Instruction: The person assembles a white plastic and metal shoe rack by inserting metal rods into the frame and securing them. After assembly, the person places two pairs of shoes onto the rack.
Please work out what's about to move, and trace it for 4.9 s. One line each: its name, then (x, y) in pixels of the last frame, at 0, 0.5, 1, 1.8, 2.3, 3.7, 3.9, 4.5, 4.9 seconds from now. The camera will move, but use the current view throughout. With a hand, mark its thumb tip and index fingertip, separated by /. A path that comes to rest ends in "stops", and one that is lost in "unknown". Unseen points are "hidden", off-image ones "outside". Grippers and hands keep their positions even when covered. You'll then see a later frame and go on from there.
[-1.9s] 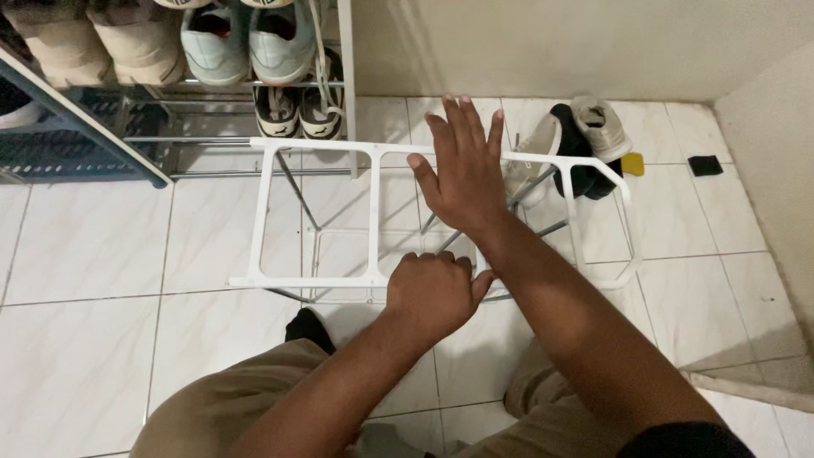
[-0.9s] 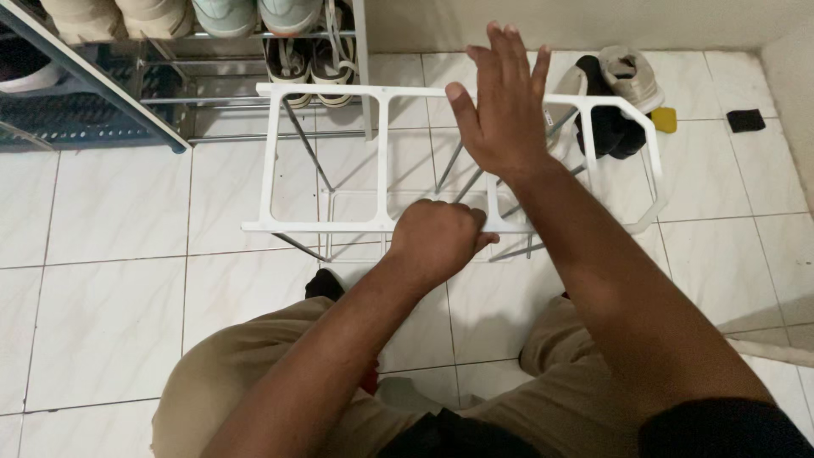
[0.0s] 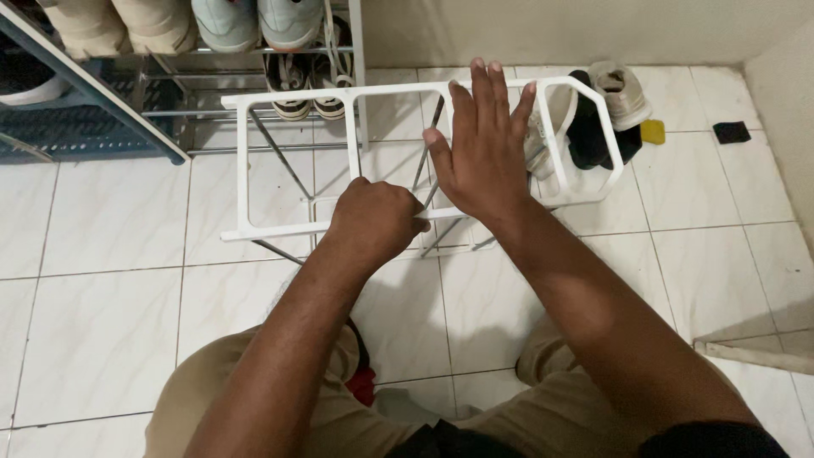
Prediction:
white plastic and metal shoe rack: (417, 168) (415, 167) (413, 168) (415, 170) (416, 169) (440, 173) (445, 176) (440, 170) (440, 170)
left hand: (426, 230)/(404, 230) (426, 227)/(403, 228) (424, 225)/(408, 223) (424, 232)/(409, 231) (424, 235)/(412, 238) (386, 260)/(366, 245) (363, 264)/(341, 246) (356, 252)/(334, 250) (348, 245)/(336, 246)
right hand: (432, 133)/(459, 88) (478, 105)/(504, 67) (535, 113)/(559, 84) (530, 62)/(558, 41) outside (314, 97)/(332, 55) (325, 93)/(346, 39) (330, 133)/(356, 69) (335, 163)/(359, 111)

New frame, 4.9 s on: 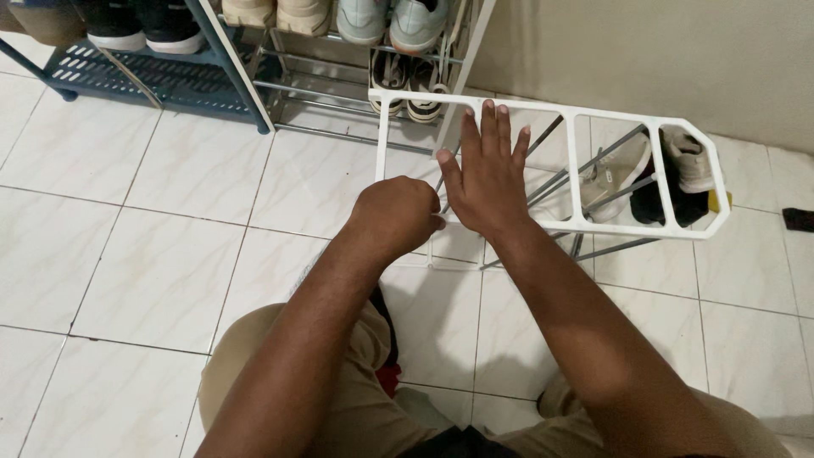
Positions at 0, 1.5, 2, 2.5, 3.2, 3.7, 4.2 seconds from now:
white plastic and metal shoe rack: (534, 176) (528, 176) (518, 181) (530, 164) (541, 161) (542, 162) (538, 149)
left hand: (439, 227)/(426, 226) (430, 86)/(395, 59) (449, 94)/(412, 49) (502, 203)/(489, 149) (497, 210)/(481, 159) (479, 185)/(460, 154) (490, 201)/(473, 151)
right hand: (443, 152)/(470, 112) (541, 169)/(562, 140) (721, 184)/(713, 178) (573, 302)/(583, 297) (547, 305)/(557, 295) (545, 309)/(553, 299) (548, 283)/(555, 271)

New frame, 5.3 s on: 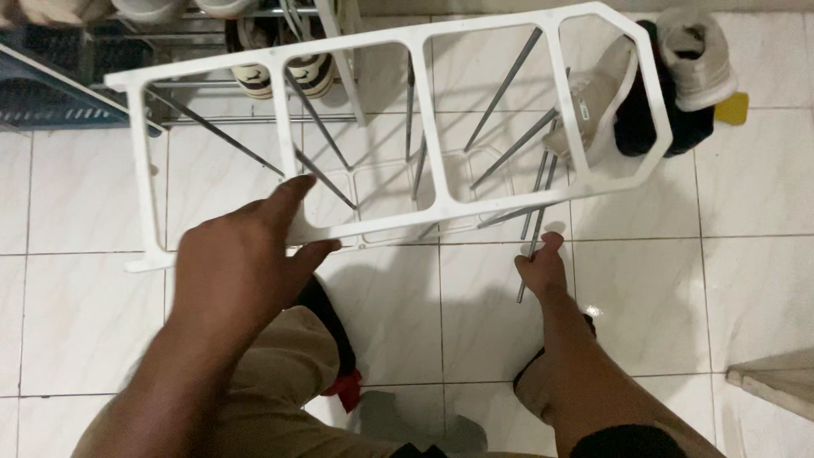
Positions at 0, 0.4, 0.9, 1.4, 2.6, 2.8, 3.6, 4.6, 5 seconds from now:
white plastic and metal shoe rack: (394, 142) (407, 170) (420, 188) (434, 179) (466, 157) (463, 159) (465, 159) (460, 160) (468, 156)
gray metal rod: (537, 229) (537, 232) (562, 409) outside (417, 372) (416, 368) (405, 388) (419, 341) (426, 310)
left hand: (329, 248)/(309, 179) (384, 253)/(376, 221) (234, 205)/(213, 169) (281, 295)/(275, 241) (438, 258)/(449, 245) (440, 260)/(448, 245) (439, 256)/(448, 245) (412, 255)/(444, 218) (433, 265)/(439, 251)
right hand: (523, 258)/(549, 237) (560, 235)/(542, 222) (587, 299)/(587, 280) (548, 310)/(552, 296) (457, 301)/(459, 288) (458, 300)/(459, 289) (452, 319)/(450, 307) (450, 283)/(452, 276) (447, 270)/(457, 274)

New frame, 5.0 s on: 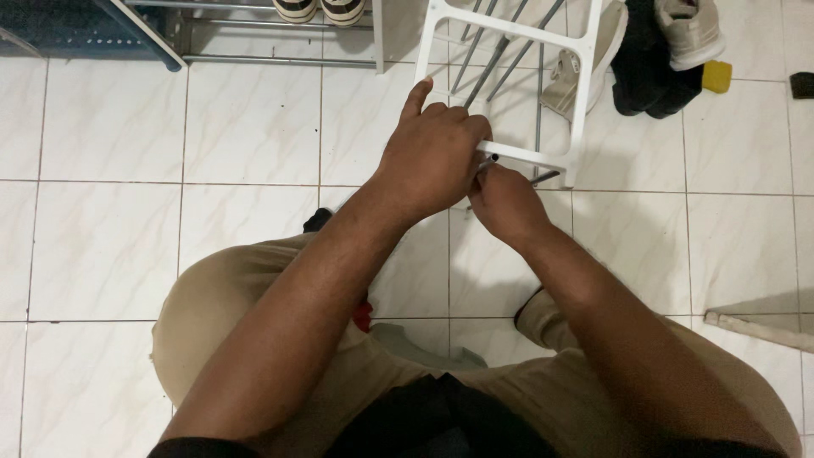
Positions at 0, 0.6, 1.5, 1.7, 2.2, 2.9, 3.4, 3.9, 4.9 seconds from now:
white plastic and metal shoe rack: (513, 51) (515, 43) (562, 126) (580, 119) (629, 175) (606, 185) (592, 180) (588, 183) (570, 192)
gray metal rod: (486, 164) (486, 159) (534, 142) (546, 150) (571, 166) (554, 164) (528, 164) (523, 170) (544, 186)
left hand: (470, 157)/(476, 145) (477, 167)/(481, 142) (443, 58)/(446, 97) (430, 69)/(430, 114) (395, 86)/(431, 97) (355, 99)/(386, 121) (332, 88)/(342, 131) (322, 101)/(338, 139) (319, 126)/(330, 164)
right hand: (470, 181)/(477, 187) (468, 182)/(476, 186) (527, 155)/(532, 137) (529, 158)/(529, 125) (521, 176)/(524, 110) (487, 158)/(490, 120) (460, 161)/(464, 133) (451, 163)/(454, 133) (364, 158)/(379, 151)

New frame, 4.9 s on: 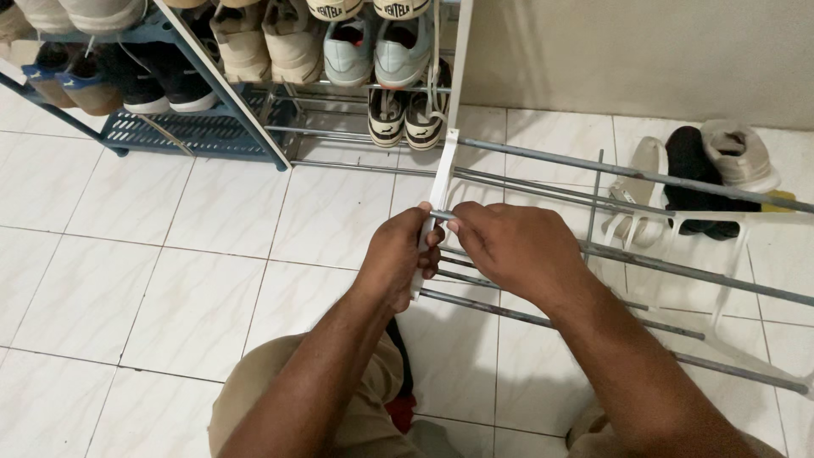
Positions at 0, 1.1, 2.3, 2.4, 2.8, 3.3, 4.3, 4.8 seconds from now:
white plastic and metal shoe rack: (610, 254) (612, 257) (613, 255) (615, 255) (604, 245) (592, 248) (566, 253) (581, 244)
gray metal rod: (589, 248) (588, 255) (592, 252) (594, 251) (576, 248) (591, 250) (561, 268) (586, 256)
left hand: (424, 207)/(430, 231) (419, 202)/(436, 226) (427, 206)/(438, 219) (427, 205)/(440, 220) (424, 198)/(436, 214) (431, 184)/(430, 202) (362, 168)/(408, 199) (395, 207)/(405, 237)
right hand: (457, 226)/(464, 225) (459, 228)/(470, 230) (459, 228)/(472, 228) (459, 230)/(474, 231) (591, 209)/(603, 191) outside outside/(790, 269) outside/(793, 313)

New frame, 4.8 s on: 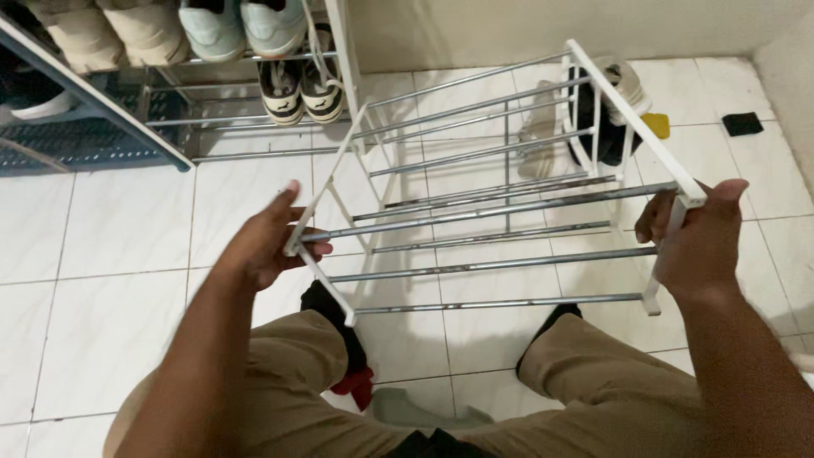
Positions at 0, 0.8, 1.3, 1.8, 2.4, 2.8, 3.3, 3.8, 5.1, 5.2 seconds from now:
white plastic and metal shoe rack: (483, 197) (490, 130) (528, 137) (566, 139) (546, 199) (502, 191) (532, 195) (525, 229) (531, 228) (534, 226)
left hand: (291, 186)/(315, 216) (367, 237)/(349, 241) (375, 203)/(367, 186) (371, 184)/(353, 159) (294, 130)/(266, 116) (458, 216)/(434, 142) (521, 220)/(493, 179) (607, 127)/(578, 102) (588, 137)/(561, 143) (590, 136)/(562, 141)
right hand: (756, 188)/(671, 233) (629, 198)/(647, 235) (680, 233)/(672, 241) (726, 255)/(718, 262) (684, 264)/(712, 261) (600, 263)/(656, 268) (635, 273)/(673, 276) (654, 102)/(670, 96) (628, 101)/(641, 103) (640, 88)/(653, 88)

